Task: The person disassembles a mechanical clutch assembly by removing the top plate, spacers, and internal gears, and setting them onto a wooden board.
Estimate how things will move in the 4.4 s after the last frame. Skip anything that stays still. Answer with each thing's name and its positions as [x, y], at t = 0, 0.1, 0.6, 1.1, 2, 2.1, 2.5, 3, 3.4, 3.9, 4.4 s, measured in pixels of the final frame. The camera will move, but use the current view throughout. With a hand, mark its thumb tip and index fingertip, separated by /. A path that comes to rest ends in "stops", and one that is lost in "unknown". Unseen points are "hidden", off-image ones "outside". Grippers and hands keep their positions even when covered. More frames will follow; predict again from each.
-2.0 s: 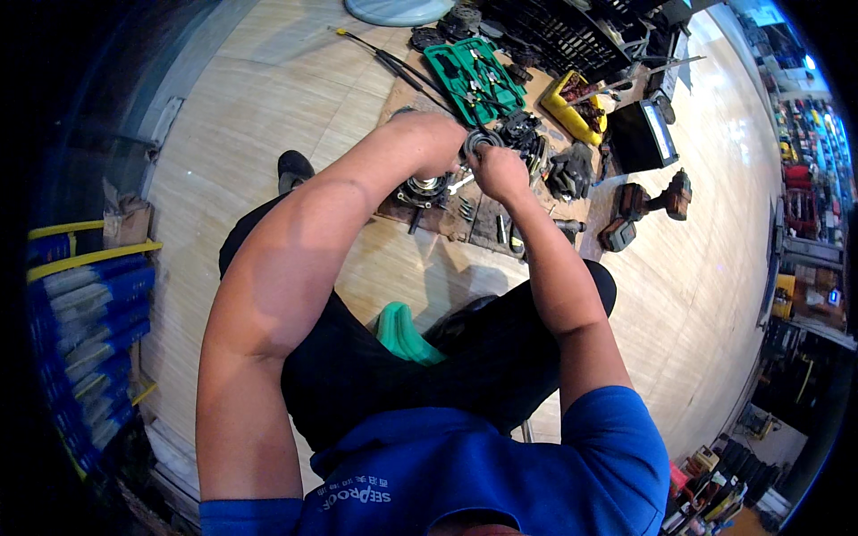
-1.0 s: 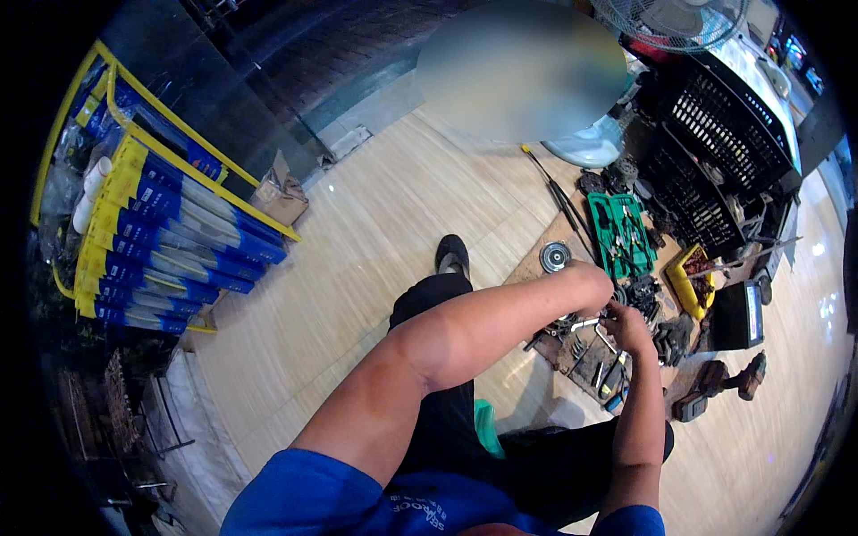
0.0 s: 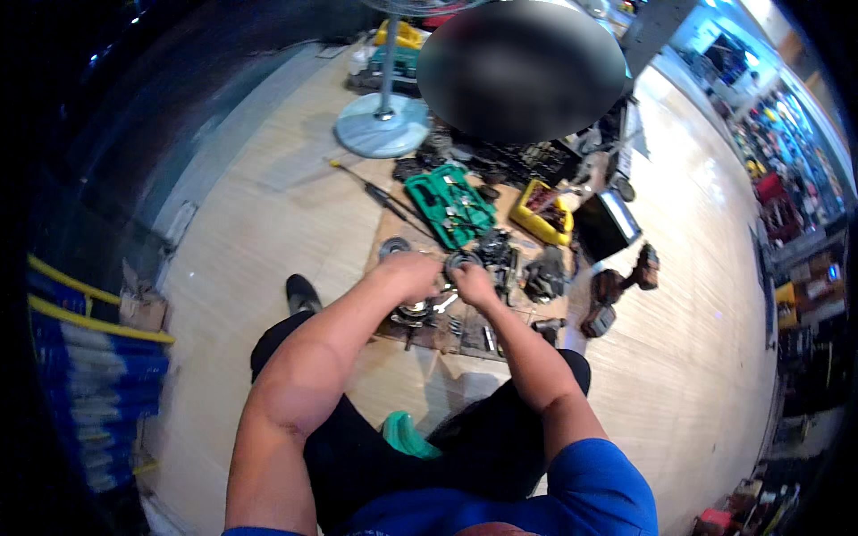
small metal shaft piece: hidden hidden [443, 273] [435, 274] [448, 300] hidden hidden hidden hidden hidden [443, 296]
left hand: [431, 296]/[432, 275] [430, 297]/[425, 279] [429, 298]/[426, 279] [425, 298]/[423, 276] [425, 297]/[426, 276] [425, 298]/[429, 273] [401, 305]/[408, 284] [408, 327]/[422, 282] [416, 321]/[423, 281] stops
right hand: [451, 269]/[458, 274] [449, 268]/[457, 273] [434, 283]/[437, 285] [435, 273]/[439, 288] [443, 309]/[450, 308] [444, 317]/[449, 315] [434, 324]/[439, 318] [439, 322]/[439, 320] [438, 320]/[441, 322] [433, 327]/[438, 324] [445, 304]/[448, 300]

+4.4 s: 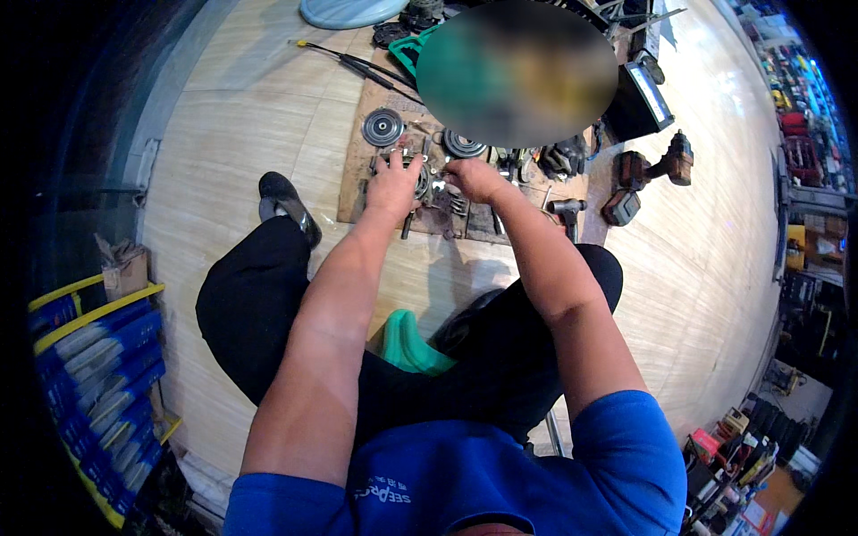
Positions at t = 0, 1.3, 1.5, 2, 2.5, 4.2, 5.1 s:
round metal clutch housing: [409, 178] [407, 176] [405, 177] [412, 175] [414, 176] [411, 190] [393, 201]
small metal shaft piece: [442, 172] [435, 169] [432, 172] [458, 149] [507, 109] [534, 88] [481, 107]
left hand: [413, 204]/[419, 158] [413, 208]/[413, 161] [412, 208]/[412, 162] [417, 202]/[422, 156] [425, 193]/[400, 151] [391, 208]/[406, 154] [421, 180]/[441, 135]
right hand: [445, 181]/[449, 177] [433, 183]/[441, 181] [428, 180]/[437, 182] [438, 180]/[445, 178] [497, 114]/[506, 120] [524, 94]/[526, 94] [474, 205]/[473, 202]

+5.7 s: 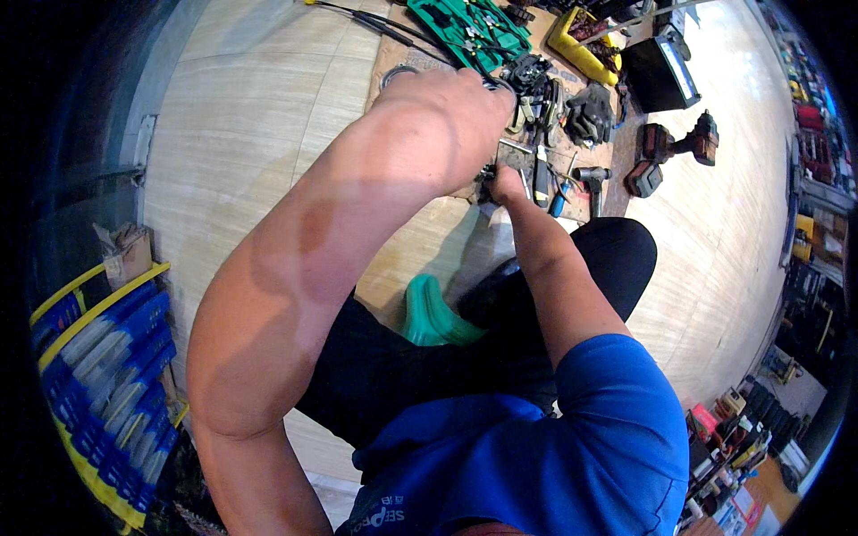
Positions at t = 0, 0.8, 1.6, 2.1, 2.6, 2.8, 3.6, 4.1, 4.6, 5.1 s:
small dark metal socket: hidden [519, 125] [469, 133] hidden hidden hidden hidden hidden hidden hidden
left hand: [468, 153]/[488, 101] [492, 124]/[495, 85] [469, 126]/[468, 82] [451, 123]/[448, 97] [459, 130]/[458, 108] [478, 129]/[474, 110] [486, 138]/[490, 98] [483, 139]/[483, 101] [482, 142]/[487, 100] [478, 147]/[479, 105]
right hand: [495, 181]/[493, 175] [505, 139]/[511, 127] [469, 147]/[470, 137] [457, 145]/[463, 140] [463, 146]/[461, 129] [460, 142]/[458, 126] [457, 146]/[457, 141] [456, 142]/[458, 137] [456, 139]/[459, 140] [450, 143]/[451, 139]

